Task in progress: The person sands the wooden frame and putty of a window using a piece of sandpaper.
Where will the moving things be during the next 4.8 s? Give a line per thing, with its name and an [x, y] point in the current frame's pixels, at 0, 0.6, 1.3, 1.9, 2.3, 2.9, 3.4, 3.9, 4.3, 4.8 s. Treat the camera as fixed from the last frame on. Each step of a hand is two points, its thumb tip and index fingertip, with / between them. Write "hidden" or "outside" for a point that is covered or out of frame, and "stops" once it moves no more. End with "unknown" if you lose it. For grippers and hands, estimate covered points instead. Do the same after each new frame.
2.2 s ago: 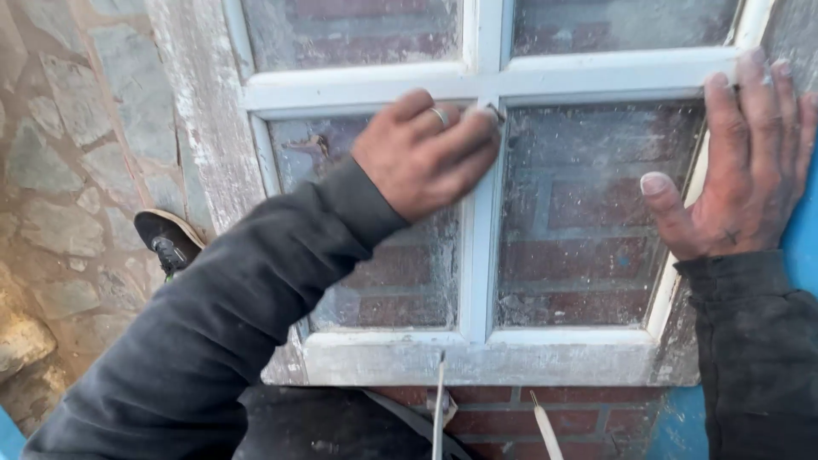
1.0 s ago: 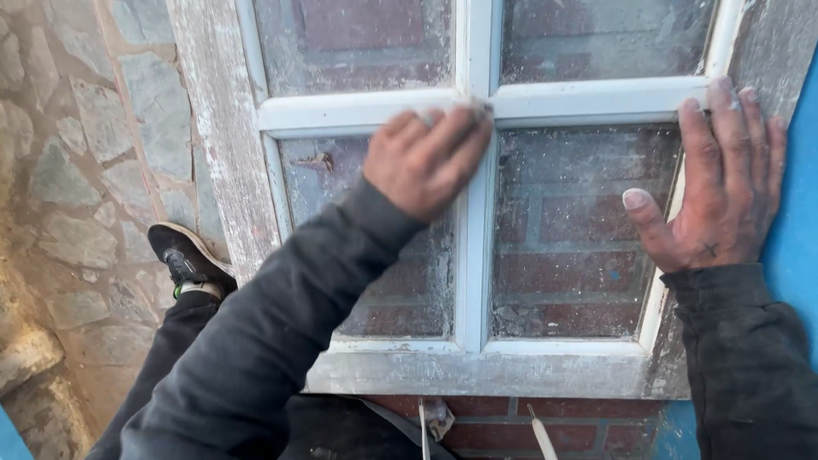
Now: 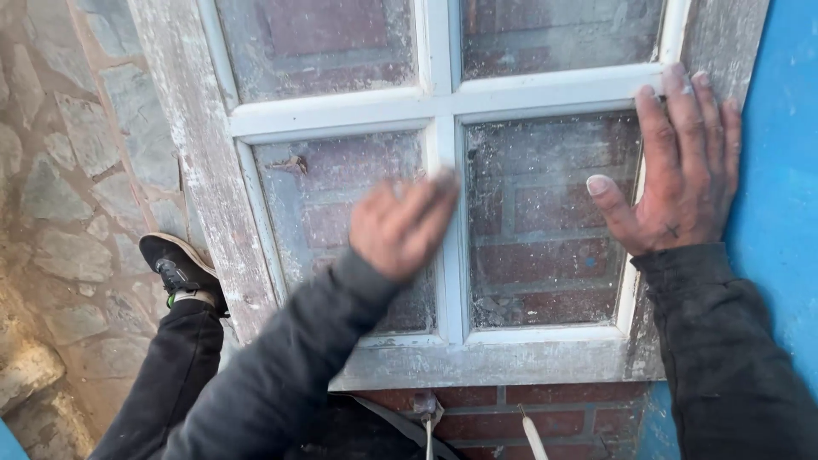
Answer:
small folded piece of sandpaper: [446, 175] [450, 173] [453, 195] [459, 205] [452, 110] [447, 106] [460, 204] [464, 220] [453, 312] [457, 238]
left hand: [442, 188]/[453, 171] [444, 185]/[456, 167] [442, 189]/[458, 174] [444, 205]/[461, 190] [442, 148]/[455, 128] [442, 149]/[455, 127] [451, 202]/[464, 188] [446, 240]/[459, 213] [441, 293]/[456, 279] [428, 295]/[451, 282]

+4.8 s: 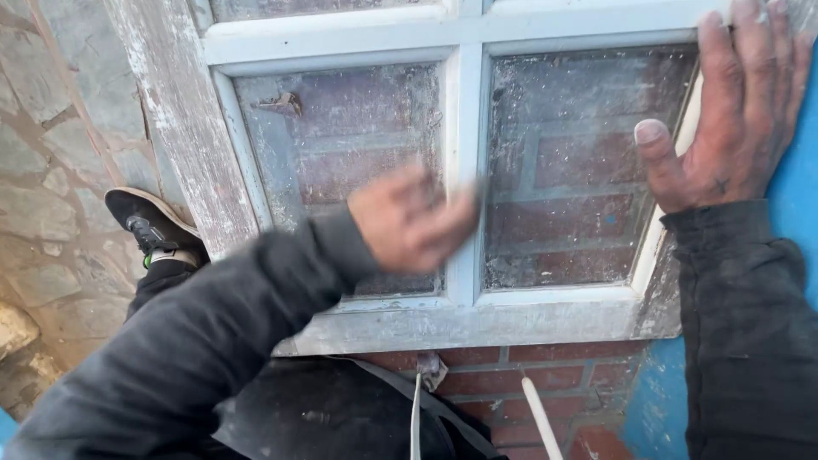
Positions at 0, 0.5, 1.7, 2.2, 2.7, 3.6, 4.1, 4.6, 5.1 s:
small folded piece of sandpaper: [476, 193] [467, 233] [467, 217] [460, 307] [459, 298] [364, 47] [242, 60] [318, 36] [216, 38]
left hand: [441, 255]/[467, 242] [443, 255]/[464, 243] [444, 256]/[463, 229] [440, 303]/[456, 280] [437, 304]/[457, 282] [354, 73]/[360, 52] [259, 77]/[261, 57] [313, 70]/[315, 45] [251, 71]/[249, 44]
right hand: [639, 126]/[711, 22] [633, 131]/[708, 28] [634, 132]/[701, 26] [637, 147]/[698, 66] [653, 143]/[710, 63] [643, 137]/[716, 29] [639, 137]/[716, 30] [645, 138]/[721, 31] [639, 133]/[717, 26]

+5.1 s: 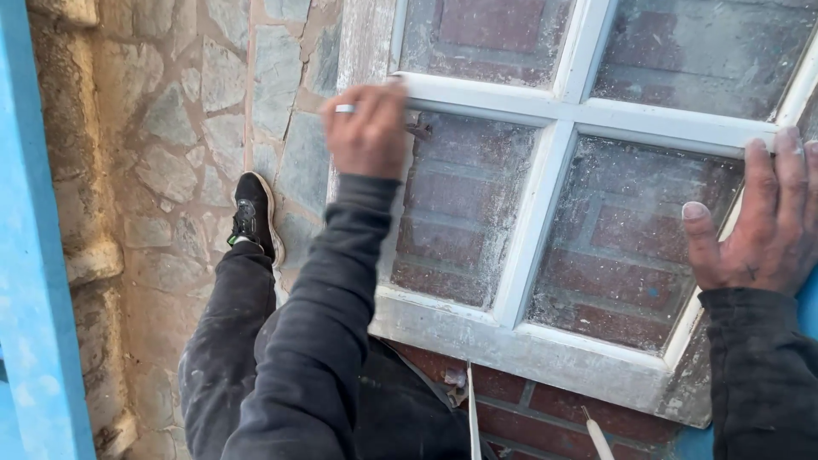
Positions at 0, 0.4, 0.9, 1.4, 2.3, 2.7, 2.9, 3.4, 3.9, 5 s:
small folded piece of sandpaper: [396, 80] [395, 91] [470, 87] [416, 84] [542, 105] [532, 99] [450, 84] [543, 108] [434, 89] [419, 83]
left hand: [408, 106]/[415, 89] [415, 102]/[416, 86] [447, 109]/[461, 88] [436, 118]/[442, 92] [502, 122]/[521, 100] [491, 120]/[509, 99] [471, 110]/[477, 93] [511, 127]/[521, 108] [447, 116]/[455, 96] [431, 119]/[442, 87]

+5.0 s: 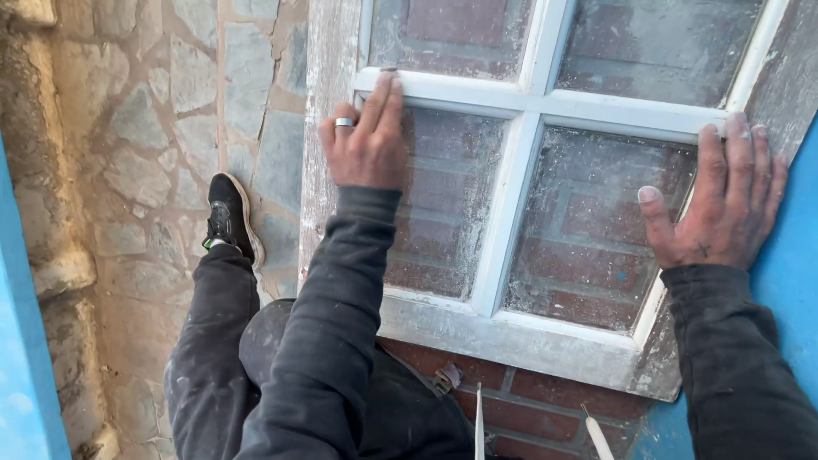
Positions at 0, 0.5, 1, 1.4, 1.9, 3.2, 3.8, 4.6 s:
small folded piece of sandpaper: [387, 72] [476, 79] [481, 77] [424, 68] [409, 66] [367, 74] [392, 75] [373, 74]
left hand: [401, 108]/[410, 76] [443, 105]/[450, 75] [435, 113]/[458, 80] [416, 104]/[425, 77] [417, 105]/[428, 67] [375, 108]/[388, 78] [380, 119]/[399, 88] [402, 115]/[411, 79]

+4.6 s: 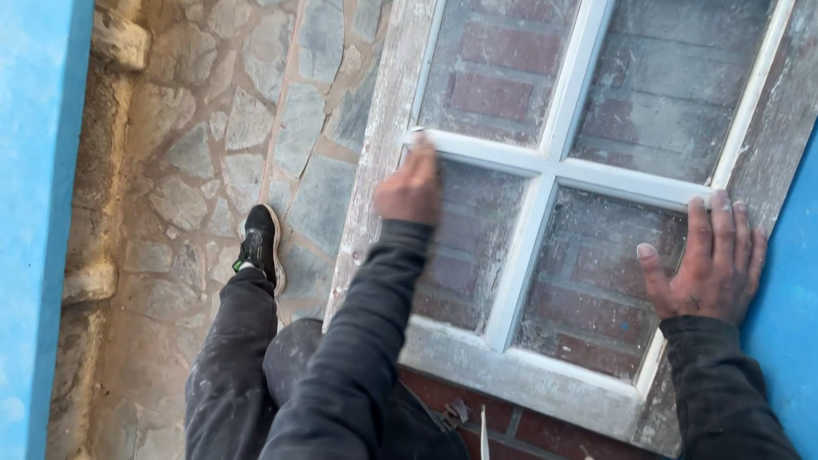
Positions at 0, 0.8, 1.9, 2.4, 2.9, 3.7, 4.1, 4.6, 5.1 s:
small folded piece of sandpaper: [417, 133] [504, 144] [513, 154] [476, 138] [458, 135] [561, 171] [546, 147] [449, 142] [538, 158]
left hand: [437, 167]/[447, 139] [491, 172]/[508, 148] [477, 171]/[489, 147] [450, 165]/[468, 141] [466, 171]/[481, 141] [514, 192]/[536, 169] [501, 173]/[522, 147] [456, 169]/[468, 146] [496, 183]/[519, 161]

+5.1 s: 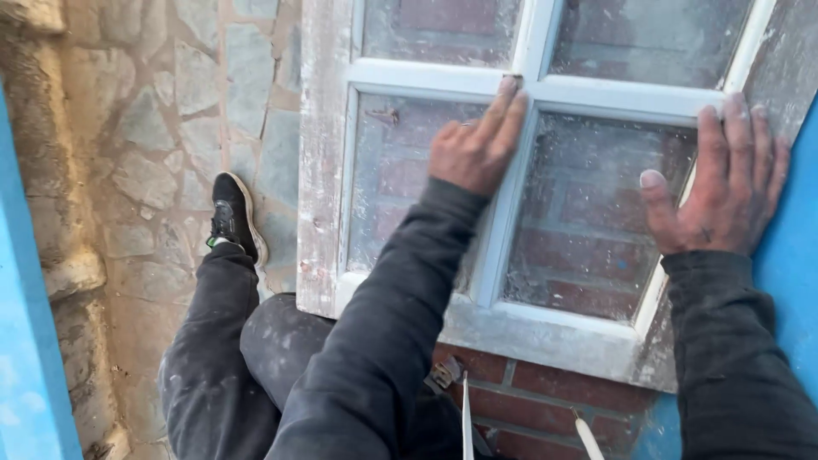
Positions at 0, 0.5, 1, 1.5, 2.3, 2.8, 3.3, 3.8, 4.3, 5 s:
small folded piece of sandpaper: [513, 79] [366, 69] [429, 91] [383, 68] [354, 62] [411, 74] [417, 75] [349, 68] [461, 83] [460, 81]
left hand: [465, 117]/[490, 86] [381, 104]/[381, 80] [405, 115]/[419, 87] [378, 101]/[382, 72] [366, 91]/[372, 70] [391, 94]/[399, 72] [392, 98]/[399, 74] [368, 92]/[375, 74] [432, 98]/[438, 78] [433, 94]/[442, 70]

